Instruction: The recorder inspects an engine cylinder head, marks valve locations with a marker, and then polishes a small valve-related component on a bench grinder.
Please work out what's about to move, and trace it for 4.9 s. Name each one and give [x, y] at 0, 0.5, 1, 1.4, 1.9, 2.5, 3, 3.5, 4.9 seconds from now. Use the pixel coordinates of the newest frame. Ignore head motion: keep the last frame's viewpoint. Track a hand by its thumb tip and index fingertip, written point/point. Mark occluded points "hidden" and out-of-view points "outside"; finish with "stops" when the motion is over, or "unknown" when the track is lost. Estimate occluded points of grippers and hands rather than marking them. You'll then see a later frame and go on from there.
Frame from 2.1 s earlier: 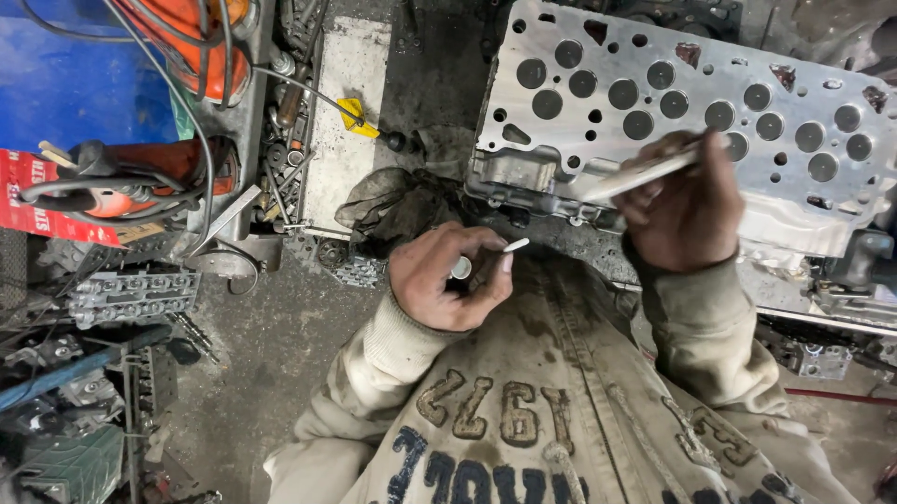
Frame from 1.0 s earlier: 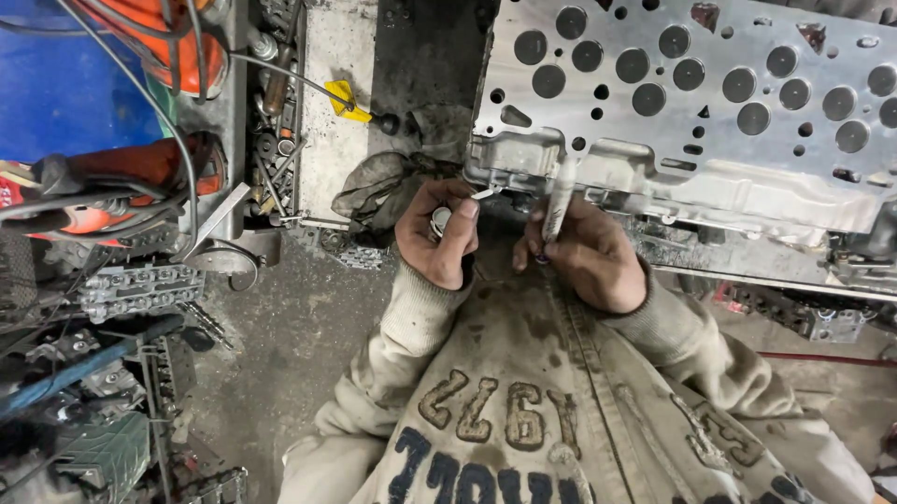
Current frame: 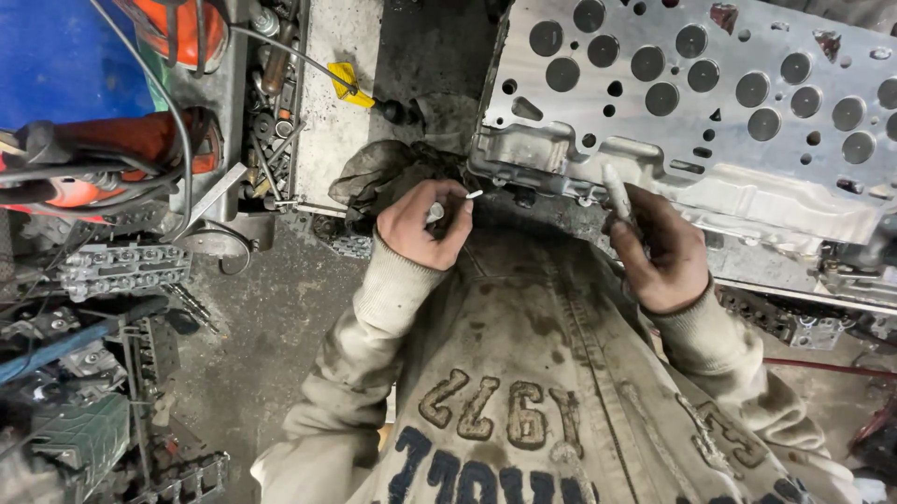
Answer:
white Sharpie paint marker: [622, 204] [539, 247] [488, 239] [472, 217] [463, 201] [457, 192] [456, 199] [455, 201] [597, 145]
white marker cap: [435, 214] [407, 227] [420, 223] [414, 224] [412, 224] [411, 222] [407, 224] [407, 224] [418, 219]
small white marker nib: [474, 195] [424, 211] [429, 206] [428, 204] [425, 200] [428, 201] hidden hidden hidden
left hand: [466, 204]/[455, 192] [426, 218]/[415, 210] [432, 212]/[420, 205] [429, 213]/[416, 200] [431, 213]/[412, 195] [426, 210]/[417, 201] [424, 211]/[416, 201] [425, 211]/[417, 200] [436, 206]/[426, 199]
right hand: [618, 230]/[622, 195] [536, 264]/[540, 240] [493, 255]/[491, 231] [482, 232]/[478, 207] [463, 211]/[467, 193] [458, 203]/[459, 184] [459, 208]/[459, 190] [460, 210]/[459, 193] [590, 143]/[595, 134]

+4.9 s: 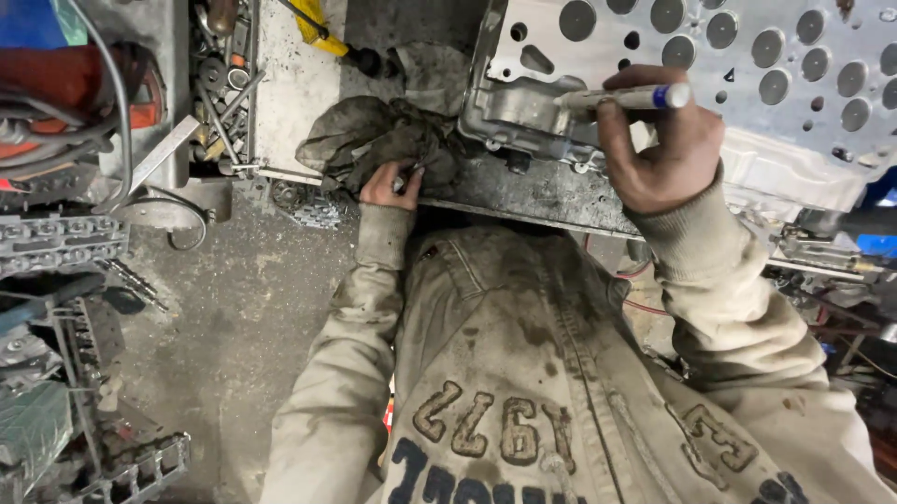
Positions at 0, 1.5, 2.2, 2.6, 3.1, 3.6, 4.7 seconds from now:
white Sharpie paint marker: [624, 98] outside outside outside outside outside [666, 40]
white marker cap: [399, 183] [395, 150] [395, 142] stops
left hand: [419, 169]/[408, 161] [421, 143]/[395, 129] [420, 130]/[403, 132] stops
right hand: [616, 96]/[624, 85] outside outside outside outside outside [609, 42]/[623, 20]

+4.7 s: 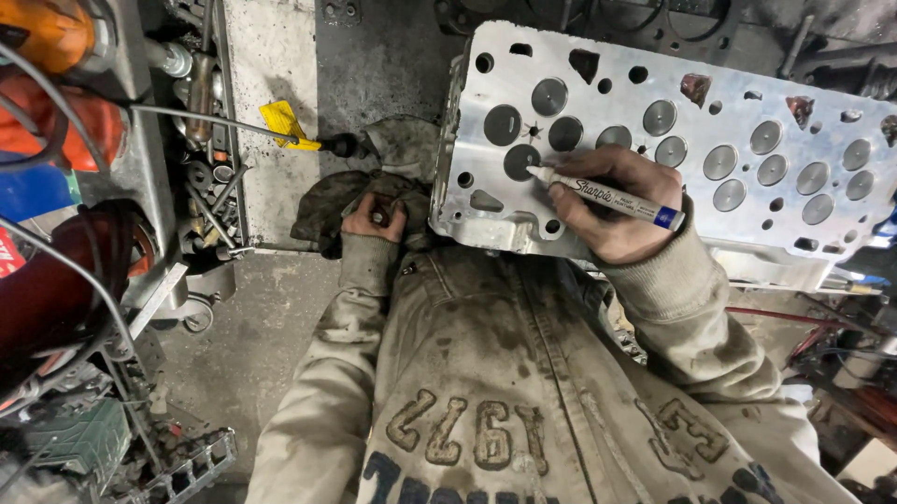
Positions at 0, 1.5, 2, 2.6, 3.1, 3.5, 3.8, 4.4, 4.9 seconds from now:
white Sharpie paint marker: [608, 196] [710, 218] [710, 206] [697, 189] [693, 190] [695, 190] [695, 197] [713, 219] [711, 222]
white marker cap: [378, 217] [378, 219] [426, 254] hidden hidden hidden hidden hidden hidden
left hand: [402, 206]/[386, 203] [399, 204]/[387, 198] [464, 233]/[451, 219] [596, 235]/[604, 220] [599, 233]/[607, 218] [601, 228]/[608, 215] stops
right hand: [554, 195]/[567, 172] [665, 202]/[682, 195] [658, 190]/[677, 182] [649, 174]/[671, 159] [649, 173]/[672, 157] [649, 172]/[672, 156] [651, 180]/[673, 164] [666, 201]/[689, 193] [661, 202]/[686, 192]

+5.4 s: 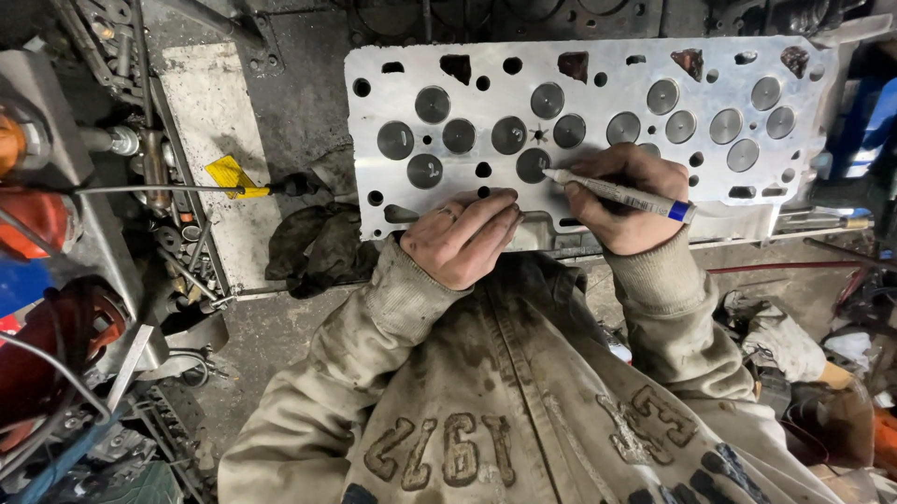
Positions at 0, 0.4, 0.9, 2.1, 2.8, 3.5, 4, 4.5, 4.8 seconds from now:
white Sharpie paint marker: [619, 193] [720, 178] [753, 177] [729, 126] [728, 129] [750, 166] stops
right hand: [572, 185]/[587, 171] [673, 168]/[685, 151] [687, 175]/[696, 155] [660, 138]/[668, 125] [661, 135]/[671, 118] [679, 167]/[688, 151] [678, 173]/[687, 154] [682, 171]/[686, 151] [678, 165]/[685, 148]

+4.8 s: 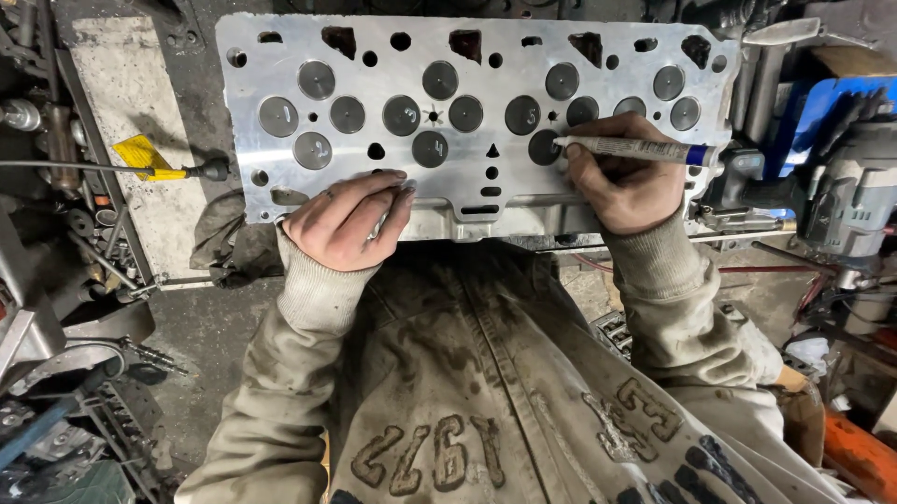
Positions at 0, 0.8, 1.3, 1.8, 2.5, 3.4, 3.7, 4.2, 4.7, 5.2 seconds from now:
white Sharpie paint marker: [636, 148] [691, 132] [746, 145] [733, 102] [731, 99] [748, 138] stops
white marker cap: [376, 227] [379, 223] [404, 247] hidden hidden hidden hidden hidden hidden hidden
left hand: [402, 187]/[393, 193] [402, 190]/[391, 193] [434, 212]/[425, 212] [609, 249]/[625, 203] [616, 245]/[617, 202] stops
right hand: [573, 150]/[581, 133] [626, 147]/[630, 133] [685, 145]/[689, 133] [679, 113]/[683, 102] [678, 116]/[684, 106] [696, 145]/[701, 136] stops

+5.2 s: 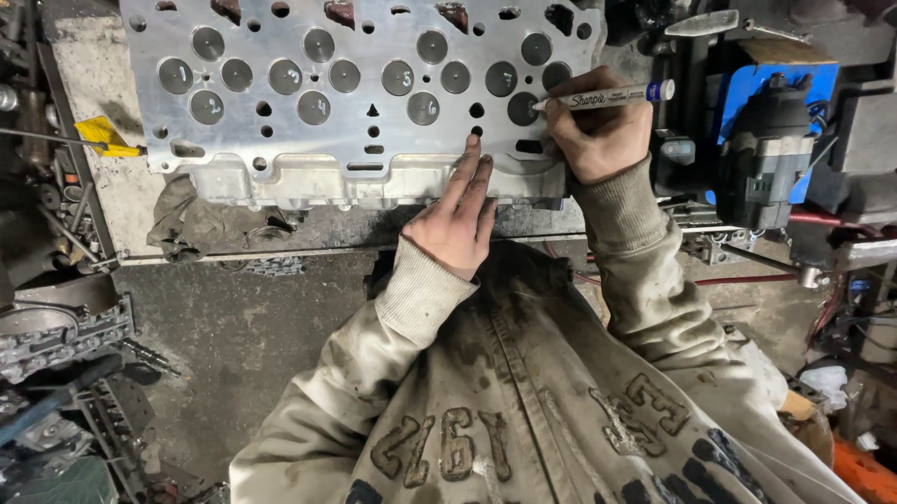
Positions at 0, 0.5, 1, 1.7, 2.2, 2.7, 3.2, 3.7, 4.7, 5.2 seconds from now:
white Sharpie paint marker: [605, 97] [654, 111] [535, 235] [394, 288] [418, 250] [573, 229] [621, 184] stops
left hand: [493, 202]/[486, 159] [498, 209]/[486, 172] [447, 242]/[453, 222] [334, 284]/[342, 294] [385, 279]/[383, 247] [567, 248]/[578, 234] [649, 248]/[659, 194] [705, 393]/[739, 319] [798, 331]/[816, 266] [740, 354]/[741, 305]
right hand: [554, 105]/[558, 96] [615, 116]/[617, 114] [497, 250]/[492, 232] [361, 286]/[362, 282] [417, 266]/[436, 241] [596, 247]/[606, 226] [609, 245]/[656, 199] [722, 384]/[802, 343] [849, 300]/outside [756, 297]/[802, 248]

